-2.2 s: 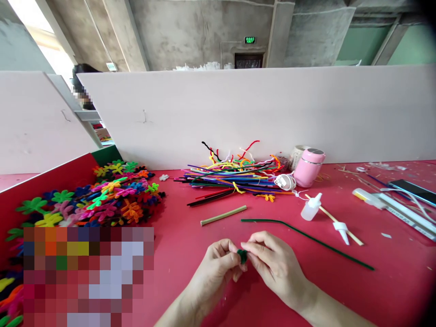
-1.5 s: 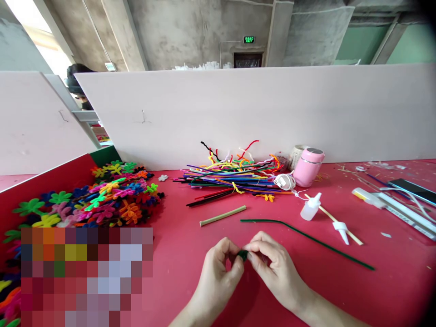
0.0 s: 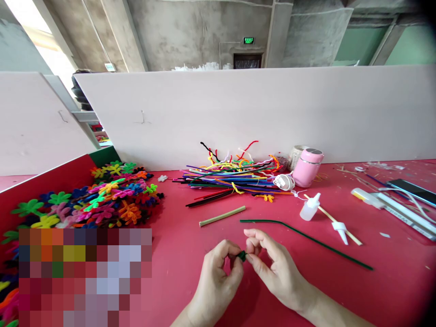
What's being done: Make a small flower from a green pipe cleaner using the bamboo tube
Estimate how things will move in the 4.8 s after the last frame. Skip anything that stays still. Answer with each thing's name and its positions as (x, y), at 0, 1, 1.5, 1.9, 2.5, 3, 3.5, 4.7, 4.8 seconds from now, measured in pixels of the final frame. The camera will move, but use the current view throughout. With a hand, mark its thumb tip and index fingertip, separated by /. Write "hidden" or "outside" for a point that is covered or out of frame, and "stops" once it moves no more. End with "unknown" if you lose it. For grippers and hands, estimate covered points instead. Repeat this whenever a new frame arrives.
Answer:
coiled green pipe cleaner flower: (241, 256) (243, 263) (242, 251) (240, 253) (236, 244) (242, 239) (236, 236) (238, 244) (236, 243)
left hand: (235, 260)/(242, 263) (243, 264)/(239, 264) (241, 255)/(240, 260) (236, 258)/(241, 261) (235, 246)/(239, 253) (236, 243)/(241, 235) (239, 243)/(243, 233) (241, 254)/(245, 242) (240, 252)/(243, 240)
right hand: (252, 256)/(246, 237) (250, 253)/(248, 234) (250, 253)/(249, 225) (249, 252)/(250, 232) (241, 243)/(242, 231) (245, 240)/(245, 226) (243, 233)/(242, 224) (243, 241)/(242, 224) (245, 237)/(242, 224)

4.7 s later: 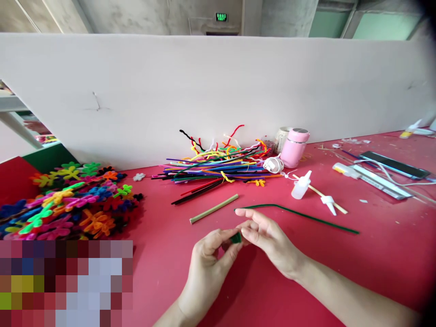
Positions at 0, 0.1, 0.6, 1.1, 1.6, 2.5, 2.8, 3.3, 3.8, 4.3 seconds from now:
coiled green pipe cleaner flower: (236, 238) (234, 237) (235, 238) (239, 234) (237, 235) (238, 241) (239, 243) (239, 241) (244, 244) (240, 240)
left hand: (240, 247)/(243, 234) (239, 245)/(241, 232) (241, 245)/(241, 234) (236, 237)/(235, 244) (239, 241)/(237, 239) (231, 237)/(233, 249) (232, 239)/(232, 253) (238, 244)/(238, 247) (242, 253)/(237, 256) (245, 247)/(240, 252)
right hand: (242, 233)/(238, 215) (243, 229)/(238, 215) (242, 234)/(236, 219) (246, 237)/(242, 214) (246, 242)/(242, 217) (245, 241)/(238, 219) (246, 240)/(237, 221) (245, 240)/(239, 220) (249, 243)/(238, 223) (246, 240)/(239, 220)

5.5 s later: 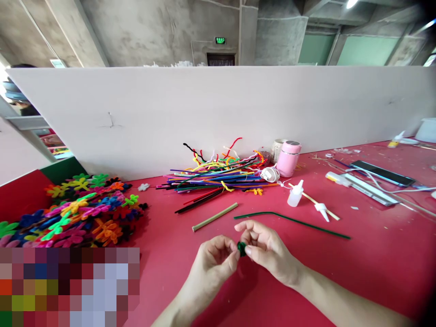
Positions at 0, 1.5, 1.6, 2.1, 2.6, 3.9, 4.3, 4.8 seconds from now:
coiled green pipe cleaner flower: (241, 248) (240, 241) (240, 241) (239, 239) (238, 244) (236, 253) stops
left hand: (243, 252)/(239, 257) (233, 241)/(238, 250) (233, 241)/(238, 250) (234, 240)/(237, 249) (241, 250)/(244, 246) (238, 257)/(244, 249) (238, 256)/(245, 249) (239, 254)/(243, 253)
right hand: (246, 249)/(238, 232) (248, 240)/(238, 228) (248, 240)/(237, 227) (246, 236)/(240, 225) (244, 239)/(238, 227) (248, 253)/(233, 235) (246, 251)/(236, 233) (244, 251)/(238, 231)

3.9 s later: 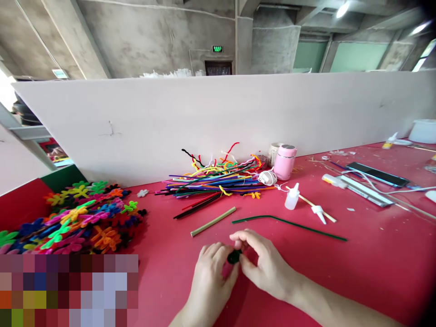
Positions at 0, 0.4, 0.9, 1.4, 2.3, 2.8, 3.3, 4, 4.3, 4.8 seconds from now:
coiled green pipe cleaner flower: (234, 257) (234, 255) (234, 256) (235, 256) (232, 254) (234, 253) (231, 249) (231, 251) (231, 252) (235, 250)
left hand: (236, 261)/(242, 253) (236, 260)/(242, 253) (237, 259)/(240, 257) (240, 260)/(241, 262) (245, 258)/(243, 262) (243, 258)/(242, 261) (238, 251)/(239, 255) (236, 255)/(238, 253) (232, 256)/(234, 251) (237, 257)/(241, 249)
right hand: (246, 257)/(231, 239) (243, 255)/(234, 237) (242, 256)/(235, 235) (243, 255)/(239, 234) (242, 246)/(237, 231) (243, 247)/(237, 233) (242, 247)/(237, 234) (242, 248)/(236, 229) (243, 254)/(234, 231) (241, 247)/(237, 227)

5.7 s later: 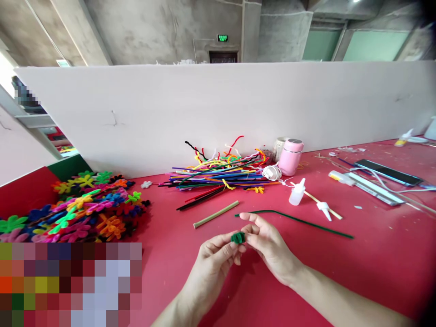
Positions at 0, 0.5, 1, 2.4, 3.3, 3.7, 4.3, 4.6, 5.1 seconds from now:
coiled green pipe cleaner flower: (238, 238) (236, 241) (237, 239) (235, 233) (234, 230) (235, 231) (239, 235) (237, 235) (236, 236)
left hand: (239, 244)/(243, 236) (234, 239)/(242, 239) (236, 240)/(242, 237) (234, 233)/(240, 241) (236, 236)/(239, 240) (237, 238)/(237, 247) (240, 239)/(241, 240) (242, 239)/(242, 243) (242, 241)/(242, 242)
right hand: (245, 233)/(243, 217) (245, 234)/(244, 218) (243, 233)/(243, 217) (242, 229)/(241, 235) (244, 233)/(243, 237) (242, 237)/(245, 241) (246, 236)/(247, 240) (245, 237)/(244, 236) (245, 239)/(243, 239)

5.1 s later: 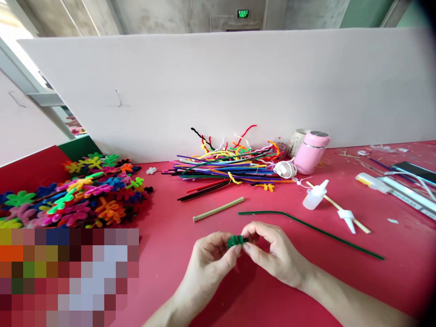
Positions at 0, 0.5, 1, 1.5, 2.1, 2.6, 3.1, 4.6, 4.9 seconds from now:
coiled green pipe cleaner flower: (236, 241) (236, 244) (235, 244) (235, 252) (234, 243) (233, 244) (234, 243) (241, 253) (240, 254)
left hand: (243, 248)/(242, 248) (246, 252)/(243, 253) (244, 251)/(243, 254) (243, 257)/(245, 261) (244, 250)/(242, 248) (244, 249)/(241, 250) (244, 249)/(243, 253) (249, 262)/(247, 270) (248, 263)/(247, 270)
right hand: (246, 245)/(244, 244) (244, 245)/(243, 246) (246, 242)/(244, 247) (244, 252)/(246, 257) (245, 244)/(243, 245) (247, 247)/(245, 250) (248, 247)/(247, 253) stops

